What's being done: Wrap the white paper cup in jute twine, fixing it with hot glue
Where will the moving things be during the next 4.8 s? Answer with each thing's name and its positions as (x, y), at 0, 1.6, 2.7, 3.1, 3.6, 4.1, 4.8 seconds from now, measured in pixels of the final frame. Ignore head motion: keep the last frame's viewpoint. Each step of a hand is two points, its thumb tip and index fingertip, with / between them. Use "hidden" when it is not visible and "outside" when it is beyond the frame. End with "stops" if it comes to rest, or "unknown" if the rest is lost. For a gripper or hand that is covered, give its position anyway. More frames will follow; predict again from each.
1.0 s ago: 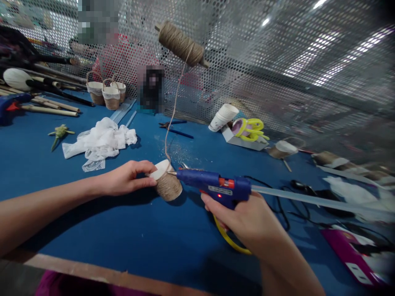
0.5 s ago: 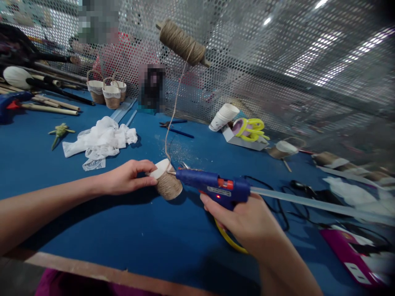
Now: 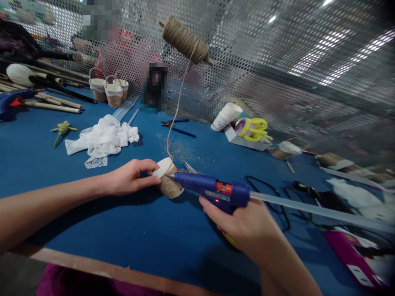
twine-wrapped white paper cup: (169, 178) (169, 179) (169, 179) (170, 178) (174, 186) (176, 191) (168, 188)
blue hot glue gun: (217, 190) (221, 187) (223, 165) (214, 154) (217, 164) stops
jute twine strand: (171, 126) (171, 126) (171, 126) (171, 126) (175, 137) (214, 146) (198, 139)
left hand: (161, 179)/(161, 182) (161, 179)/(162, 182) (159, 179)/(161, 182) (160, 182)/(161, 183) (164, 190)/(166, 191) (166, 189)/(167, 190) (163, 183)/(162, 186)
right hand: (203, 196)/(207, 210) (205, 194)/(208, 203) (211, 171)/(215, 175) (213, 156)/(212, 157) (186, 146)/(170, 161) (199, 176)/(197, 172) (190, 171)/(190, 171)

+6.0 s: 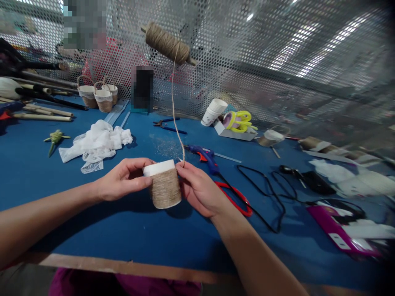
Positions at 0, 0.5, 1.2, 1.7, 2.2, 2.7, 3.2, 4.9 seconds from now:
twine-wrapped white paper cup: (164, 185) (165, 185) (164, 184) (164, 184) (166, 186) (166, 180) (162, 174) (159, 171)
blue hot glue gun: (206, 155) (206, 155) (206, 155) (206, 155) (206, 155) (200, 152) (208, 143) hidden
jute twine strand: (179, 136) (183, 136) (183, 136) (180, 136) (180, 134) (164, 121) stops
left hand: (156, 181)/(152, 181) (156, 188)/(158, 185) (166, 190)/(163, 186) (166, 192)/(165, 187) (168, 180)/(162, 185) (162, 178)/(157, 183) (158, 172)/(154, 178) (155, 170)/(156, 173)
right hand: (174, 165)/(177, 170) (174, 165)/(175, 173) (176, 170)/(176, 174) (171, 169)/(172, 173) (172, 170)/(171, 172) (202, 152)/(203, 154) (205, 151)/(210, 146) unknown

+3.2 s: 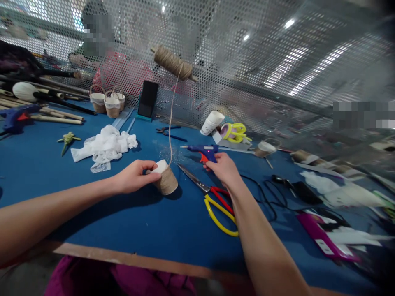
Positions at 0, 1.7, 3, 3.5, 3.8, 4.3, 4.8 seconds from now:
blue hot glue gun: (206, 152) hidden (205, 186) (207, 180) (206, 182) (207, 178) (207, 177)
left hand: (161, 175)/(158, 181) (159, 173)/(159, 176) (159, 173)/(165, 166) stops

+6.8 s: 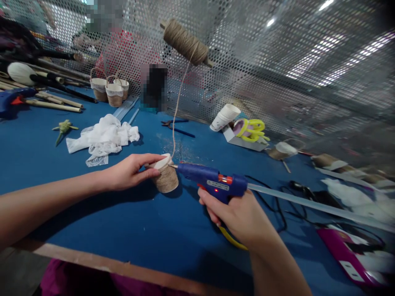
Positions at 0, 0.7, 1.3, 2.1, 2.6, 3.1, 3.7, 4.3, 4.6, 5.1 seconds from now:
twine-wrapped white paper cup: (165, 173) (165, 174) (165, 174) (165, 174) (165, 174) (167, 182) (170, 187) stops
blue hot glue gun: (217, 181) (218, 177) (222, 158) (195, 151) (206, 159) stops
jute twine strand: (174, 122) (174, 122) (174, 122) (174, 122) (198, 131) (201, 134) (198, 135) (192, 135) (191, 136) (188, 135)
left hand: (160, 172)/(169, 160) (160, 173)/(168, 159) (160, 172)/(167, 161) (160, 172)/(168, 162) (160, 171)/(167, 163) (162, 177)/(166, 177) (164, 182)/(166, 180) (163, 183)/(166, 182) (169, 198)/(166, 188) (169, 190)/(164, 189)
right hand: (197, 189)/(206, 203) (200, 186)/(206, 198) (210, 165)/(215, 168) (193, 149)/(191, 152) (182, 153)/(182, 158) (189, 159)/(190, 167) (186, 161)/(187, 169) (183, 161)/(182, 172) (181, 164)/(181, 174) (175, 165)/(176, 172)

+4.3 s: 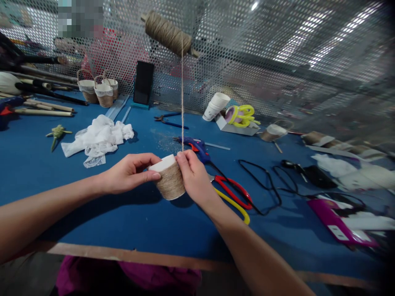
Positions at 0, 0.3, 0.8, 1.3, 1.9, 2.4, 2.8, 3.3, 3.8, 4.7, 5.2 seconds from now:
twine-wrapped white paper cup: (168, 178) (166, 179) (168, 177) (168, 176) (169, 180) (168, 179) (170, 182) (170, 206) (169, 218) (167, 176) (166, 173)
blue hot glue gun: (198, 146) (198, 146) (198, 146) (198, 146) (198, 146) (198, 146) (198, 146) (198, 146) (198, 146) (218, 132) (212, 163)
jute twine strand: (183, 126) (181, 126) (178, 126) (177, 125) (171, 127) (169, 121) (182, 111) (177, 138) (143, 140) (152, 124) (152, 124)
left hand: (160, 174)/(163, 173) (167, 187)/(164, 179) (166, 180)/(162, 180) (169, 183)/(165, 179) (167, 178)/(161, 181) (165, 174)/(158, 178) (166, 180)/(162, 184) (167, 200)/(160, 201) (167, 210)/(160, 211) (162, 173)/(158, 180) (161, 168)/(157, 173)
right hand: (178, 152)/(177, 163) (175, 155)/(177, 164) (170, 157)/(172, 163) (169, 158)/(173, 162) (172, 139)/(170, 143) (176, 120)/(171, 121) (184, 96)/(179, 92) (184, 180)/(177, 191) (156, 148)/(145, 142) (210, 150)/(209, 146) (198, 176)/(199, 178)

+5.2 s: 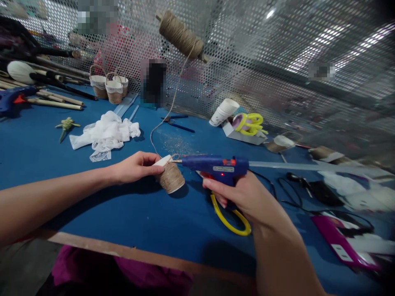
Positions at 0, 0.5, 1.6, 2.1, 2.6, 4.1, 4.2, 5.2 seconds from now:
blue hot glue gun: (221, 169) (217, 176) hidden hidden (221, 175) (221, 178) (220, 179) (222, 174)

